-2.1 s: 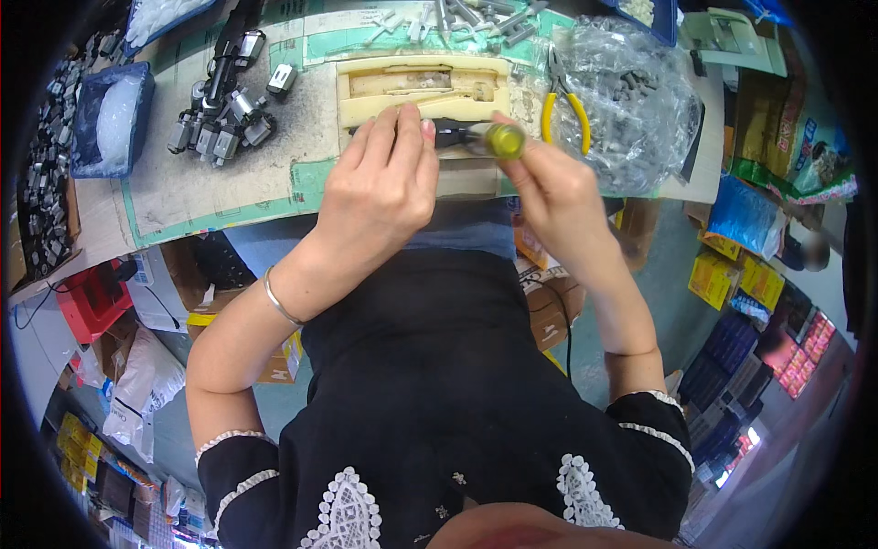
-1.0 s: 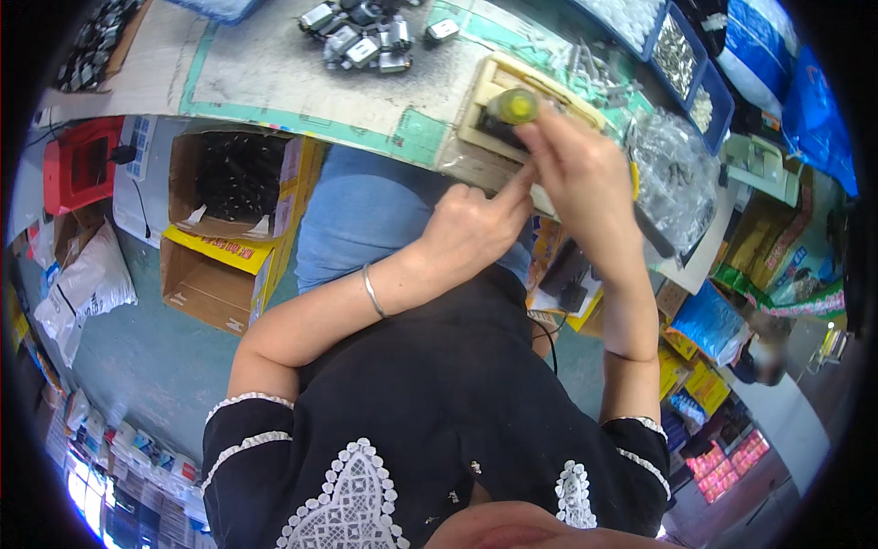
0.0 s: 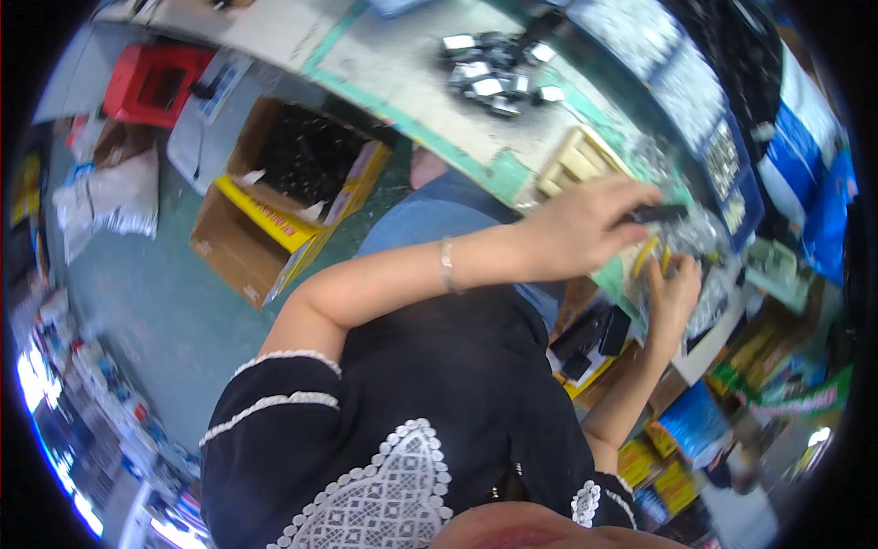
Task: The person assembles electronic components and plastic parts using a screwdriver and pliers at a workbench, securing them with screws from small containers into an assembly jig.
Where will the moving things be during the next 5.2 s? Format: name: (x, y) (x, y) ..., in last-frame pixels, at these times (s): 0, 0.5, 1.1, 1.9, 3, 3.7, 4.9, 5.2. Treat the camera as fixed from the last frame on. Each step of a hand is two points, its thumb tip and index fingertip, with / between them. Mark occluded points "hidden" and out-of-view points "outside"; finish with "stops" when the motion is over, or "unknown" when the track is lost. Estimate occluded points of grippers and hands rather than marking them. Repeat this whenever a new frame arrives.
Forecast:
yellow-handled pliers: (658, 242) (656, 237) (666, 267) (618, 268) (659, 239) stops
assembled black gearbox: (645, 215) (614, 197) (599, 217) (599, 227) (523, 215) (290, 158) hidden hidden
cardboard box of black assemblies: (302, 155) (302, 155) (302, 155) (302, 155) (302, 155) (302, 155) (294, 154) (280, 152)
left hand: (639, 240)/(653, 207) (615, 211)/(622, 197) (612, 233)/(621, 208) (598, 232)/(623, 211) (512, 132)/(536, 125) (294, 148)/(292, 151) (361, 195)/(361, 200) (349, 195)/(353, 195)
right hand: (655, 264)/(673, 263) (633, 257)/(639, 267) (643, 306)/(639, 317) (593, 298)/(603, 306) (511, 287)/(537, 258) (491, 257)/(488, 242) (496, 245)/(495, 236) (502, 245)/(500, 237)

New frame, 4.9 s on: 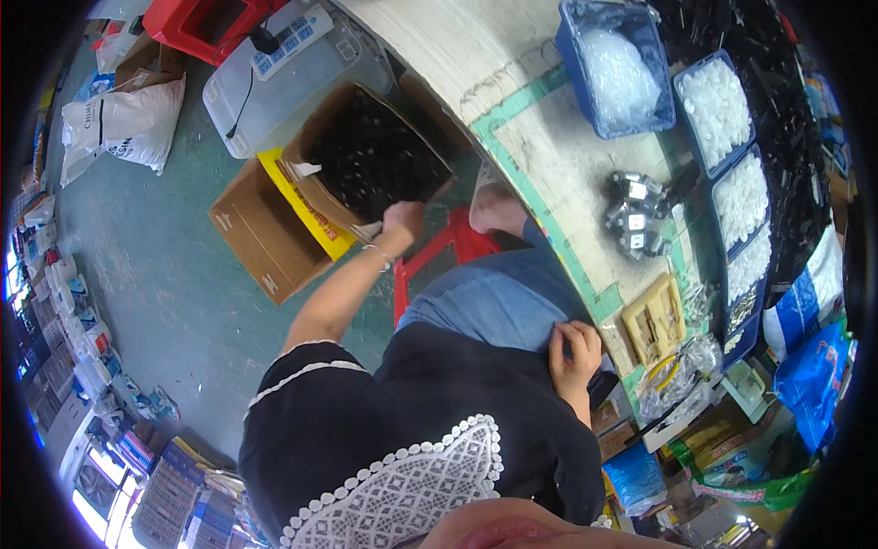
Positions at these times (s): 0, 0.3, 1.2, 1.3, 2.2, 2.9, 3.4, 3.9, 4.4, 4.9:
black plastic housing base: hidden hidden hidden hidden (775, 276) (784, 269) (658, 328) (641, 324) stops
left hand: (415, 213)/(413, 217) (405, 210)/(407, 211) (388, 155)/(364, 136) (388, 174)/(367, 153) (417, 157)/(383, 132) (662, 288)/(702, 288) (630, 314)/(643, 310) (640, 236)/(656, 226) (629, 340)/(629, 326) (623, 317)/(649, 314)
right hand: (557, 331)/(561, 326) (562, 332)/(564, 327) (563, 338)/(567, 327) (562, 342)/(566, 330) (763, 270)/(773, 282) (774, 279)/(780, 271) (650, 354)/(686, 349) (638, 351)/(641, 347) (629, 356)/(645, 349) (630, 318)/(641, 321)

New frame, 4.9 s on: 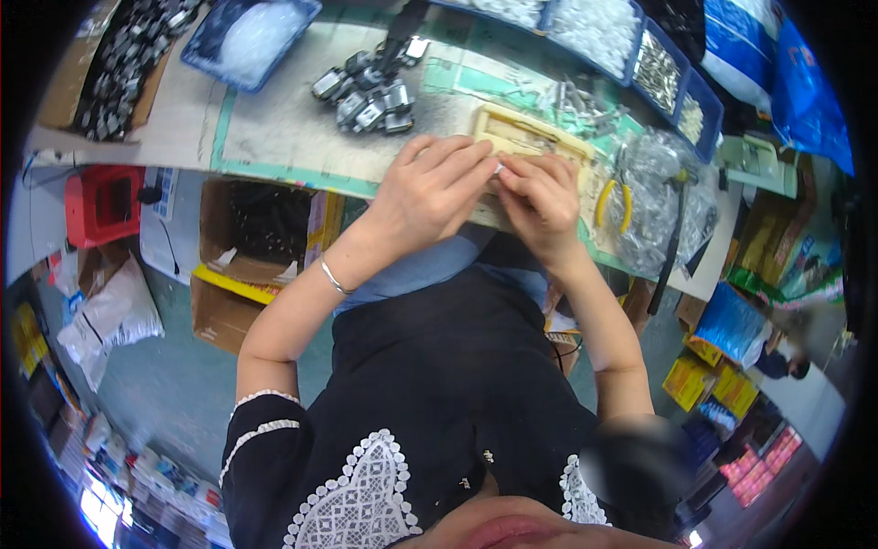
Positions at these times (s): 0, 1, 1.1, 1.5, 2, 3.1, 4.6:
small silver motor: (500, 191) (495, 174) stops
small white plastic gear: hidden hidden hidden (603, 56) (577, 139) (511, 175) (522, 176)
left hand: (474, 190)/(494, 164) (583, 67)/(580, 53) (591, 62)/(583, 50) (597, 50)/(591, 46) (542, 131)/(565, 134) (495, 202)/(505, 186) (549, 53)/(546, 49)
right hand: (498, 184)/(505, 178) (667, 83)/(671, 86) (656, 79)/(661, 81) (661, 72)/(661, 73) (595, 152)/(620, 168) (524, 188)/(530, 179) (649, 69)/(653, 66)

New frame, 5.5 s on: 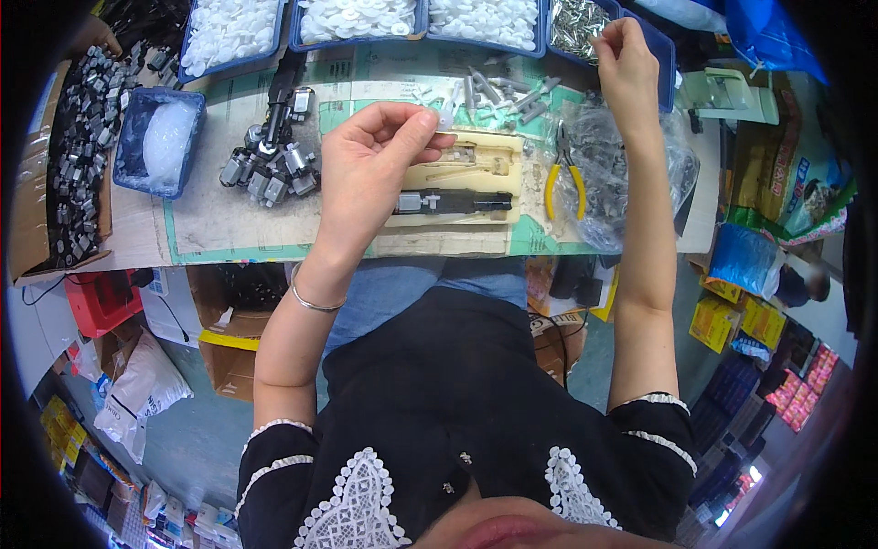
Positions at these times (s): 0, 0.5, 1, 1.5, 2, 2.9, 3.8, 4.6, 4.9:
small white plastic gear: (443, 121) (458, 152) (451, 165) (445, 169) (448, 231) (443, 202) stops
short metal axle pin: (598, 38) (470, 156) (459, 177) (456, 180) hidden hidden hidden hidden hidden
short metal axle pin: hidden hidden hidden hidden hidden hidden hidden (459, 141) (462, 159)
left hand: (429, 115)/(434, 116) (439, 150)/(445, 147) (430, 168)/(437, 160) (428, 177)/(434, 167) (437, 240)/(428, 199) (432, 239)/(436, 201) (265, 34)/(253, 42) (420, 144)/(444, 123) (428, 158)/(449, 139)
right hand: (596, 36)/(608, 37) (475, 170)/(505, 172) (467, 190)/(488, 209) (458, 199)/(479, 206) (466, 248)/(461, 233) (477, 213)/(474, 198) (595, 24)/(592, 18) (467, 151)/(505, 167) (469, 170)/(506, 183)

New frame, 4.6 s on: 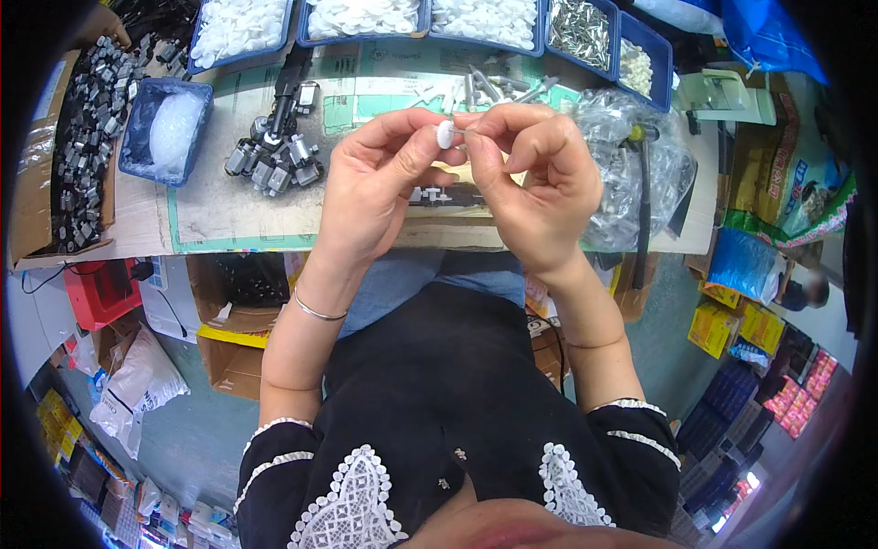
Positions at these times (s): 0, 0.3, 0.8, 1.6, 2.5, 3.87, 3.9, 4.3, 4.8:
white plastic crown gear: (446, 135) (449, 147) (451, 186) (449, 194) (456, 193) stops
short metal axle pin: (460, 132) (463, 150) (462, 181) hidden hidden hidden hidden hidden hidden
left hand: (422, 135)/(446, 116) (429, 149)/(450, 132) (441, 200)/(434, 140) (429, 230)/(435, 205) (357, 136)/(363, 112) (357, 138)/(355, 110) (350, 147)/(346, 119) (162, 166)/(158, 149) (154, 154)/(154, 142)
right hand: (467, 142)/(504, 158) (469, 161)/(505, 173) (461, 207)/(473, 190) (471, 205)/(476, 200) (408, 399)/(396, 429) (551, 123)/(550, 112) (553, 123)/(552, 111) (597, 138)/(600, 129) (615, 154)/(621, 144)

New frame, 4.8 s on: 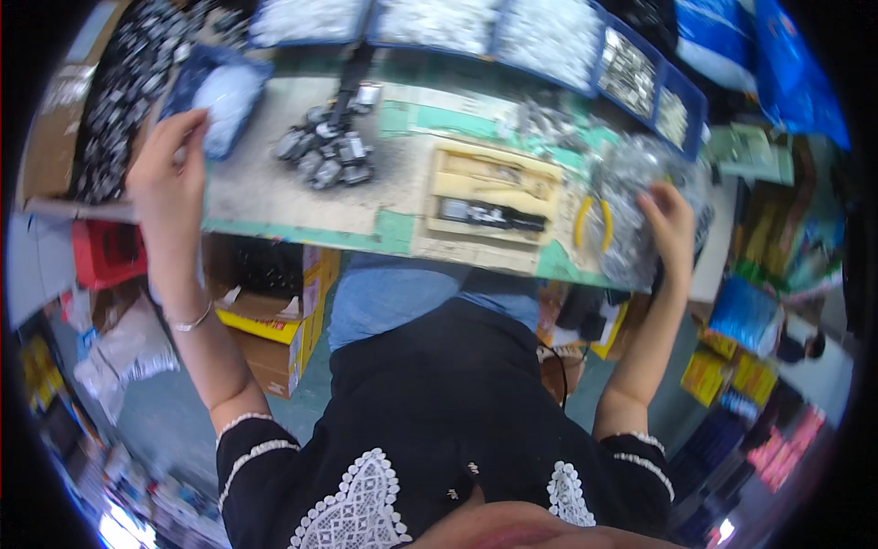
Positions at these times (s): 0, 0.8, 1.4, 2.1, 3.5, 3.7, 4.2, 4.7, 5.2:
white plastic plunger shaft: hidden (247, 100) (496, 174) (494, 212) (500, 217) (493, 213) (493, 213) (493, 213) hidden
gray plastic sleeve: hidden (637, 190) (564, 189) (522, 217) (521, 221) (527, 221) (527, 221) (527, 221) hidden
black plastic housing cover: (351, 80) (351, 80) (351, 80) (351, 80) (351, 80) (351, 80) (449, 140) (516, 285) (506, 218)
left hand: (199, 124)/(201, 112) (231, 104)/(231, 98) (463, 167)/(464, 155) (475, 223)/(476, 191) (478, 240)/(488, 219) (405, 143)/(385, 105) (442, 179)/(431, 146) (474, 291)/(504, 274) (476, 233)/(490, 209)
right hand: (641, 198)/(647, 189) (649, 170)/(644, 155) (553, 205)/(569, 169) (516, 253)/(529, 216) (533, 247)/(539, 224) (551, 235)/(569, 207) (508, 228)/(495, 192) (503, 291)/(504, 248) (670, 191)/(683, 186)

